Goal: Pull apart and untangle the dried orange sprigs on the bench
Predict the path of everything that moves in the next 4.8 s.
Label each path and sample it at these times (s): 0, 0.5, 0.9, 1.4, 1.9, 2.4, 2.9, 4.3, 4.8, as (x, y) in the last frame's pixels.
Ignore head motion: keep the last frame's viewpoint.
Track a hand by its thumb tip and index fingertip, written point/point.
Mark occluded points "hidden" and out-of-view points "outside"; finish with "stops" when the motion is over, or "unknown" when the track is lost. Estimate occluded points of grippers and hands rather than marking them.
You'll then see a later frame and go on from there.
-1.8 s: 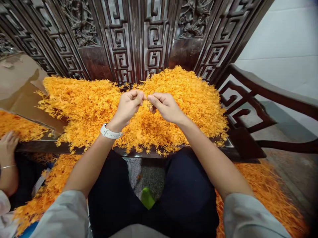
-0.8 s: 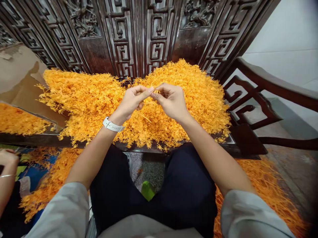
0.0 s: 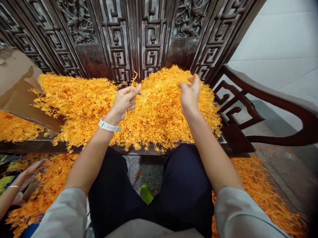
long branching dried orange sprig: (132, 91) (131, 93) (141, 88) (150, 94) (151, 102) (141, 81) (159, 97) (145, 100) (150, 103)
left hand: (142, 82)/(139, 95) (136, 76)/(138, 93) (147, 85)/(142, 98) (152, 91)/(148, 98) (149, 95)/(142, 99) (143, 83)/(142, 90) (162, 97)/(158, 98) (160, 100)/(151, 101) (149, 92)/(143, 95)
right hand: (178, 80)/(185, 74) (144, 105)/(148, 105) (167, 75)/(157, 87) (154, 88)/(156, 97) (158, 88)/(161, 94) (170, 82)/(170, 82) (167, 81)/(163, 88) (166, 88)/(172, 85) (156, 88)/(154, 96)

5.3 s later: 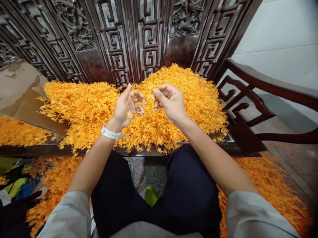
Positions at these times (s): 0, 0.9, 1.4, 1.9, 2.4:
long branching dried orange sprig: (147, 102) (151, 122) (166, 111) (170, 89) (140, 83)
left hand: (130, 79)/(142, 97) (141, 94)/(138, 106) (145, 99)/(146, 87) (167, 113)/(163, 117) (138, 87)/(136, 92)
right hand: (152, 88)/(157, 94) (150, 96)/(154, 109) (187, 67)/(172, 84) (203, 66)/(186, 72) (146, 94)/(150, 99)

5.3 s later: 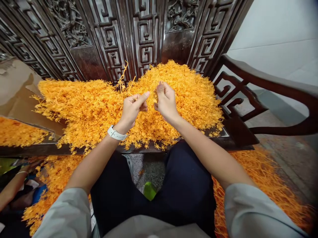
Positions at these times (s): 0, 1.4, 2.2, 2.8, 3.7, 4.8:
left hand: (150, 93)/(144, 106) (150, 97)/(150, 99) (144, 90)/(144, 93) (144, 97)/(139, 96) (142, 101)/(137, 94) (154, 91)/(146, 104)
right hand: (162, 79)/(150, 90) (142, 96)/(151, 101) (146, 87)/(151, 102) (139, 93)/(143, 105) (151, 80)/(149, 97) (152, 73)/(155, 93)

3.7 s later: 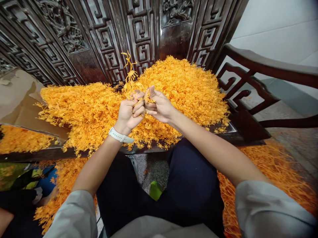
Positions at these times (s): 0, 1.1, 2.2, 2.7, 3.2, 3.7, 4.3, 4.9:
long branching dried orange sprig: (136, 87) (135, 90) (123, 84) (145, 95) (134, 93) (127, 91) (133, 101) (142, 107)
left hand: (141, 101)/(134, 95) (152, 90)/(144, 104) (147, 98)/(139, 103) (157, 104)/(152, 110) (146, 106)/(154, 101) (136, 105)/(144, 106) (132, 103)/(139, 103) (137, 109)/(144, 110)
right hand: (147, 79)/(147, 97) (147, 72)/(152, 92) (157, 83)/(162, 79) (161, 73)/(159, 90) (157, 77)/(169, 92) (167, 68)/(170, 89) (156, 87)/(158, 96) (164, 74)/(168, 90)

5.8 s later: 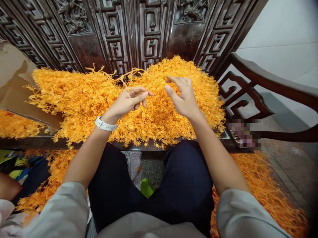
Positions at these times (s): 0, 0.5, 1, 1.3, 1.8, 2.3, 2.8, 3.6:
long branching dried orange sprig: (126, 79) (138, 84) (126, 87) (138, 96) (137, 99) (117, 100) (126, 105) (122, 109)
left hand: (150, 93)/(151, 98) (158, 99)/(159, 103) (140, 78)/(141, 77) (152, 91)/(150, 88) (155, 109)/(154, 108) (143, 99)/(140, 99) (153, 93)/(150, 94) (148, 102)/(144, 103)
right hand: (166, 88)/(163, 79) (173, 81)/(168, 83) (146, 106)/(147, 107) (159, 86)/(161, 94) (162, 85)/(174, 99) (201, 72)/(194, 80) (177, 79)/(165, 73) (199, 71)/(194, 85)

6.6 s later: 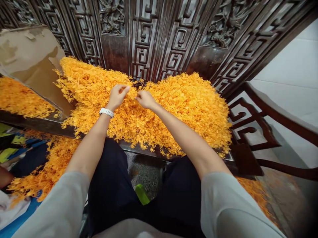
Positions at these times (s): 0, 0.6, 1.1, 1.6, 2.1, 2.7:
dried orange sprig with flower tufts: (133, 93) (141, 88) (145, 75) (158, 61) (273, 48) (189, 72)
left hand: (130, 89)/(128, 89) (134, 98)/(121, 77) (129, 95)/(114, 76) (131, 99)/(116, 78) (133, 90)/(119, 76) (178, 89)/(175, 81)
right hand: (135, 98)/(138, 99) (145, 86)/(151, 88) (154, 62)/(157, 75) (186, 29)/(177, 53) outside (218, 41)/(205, 68)

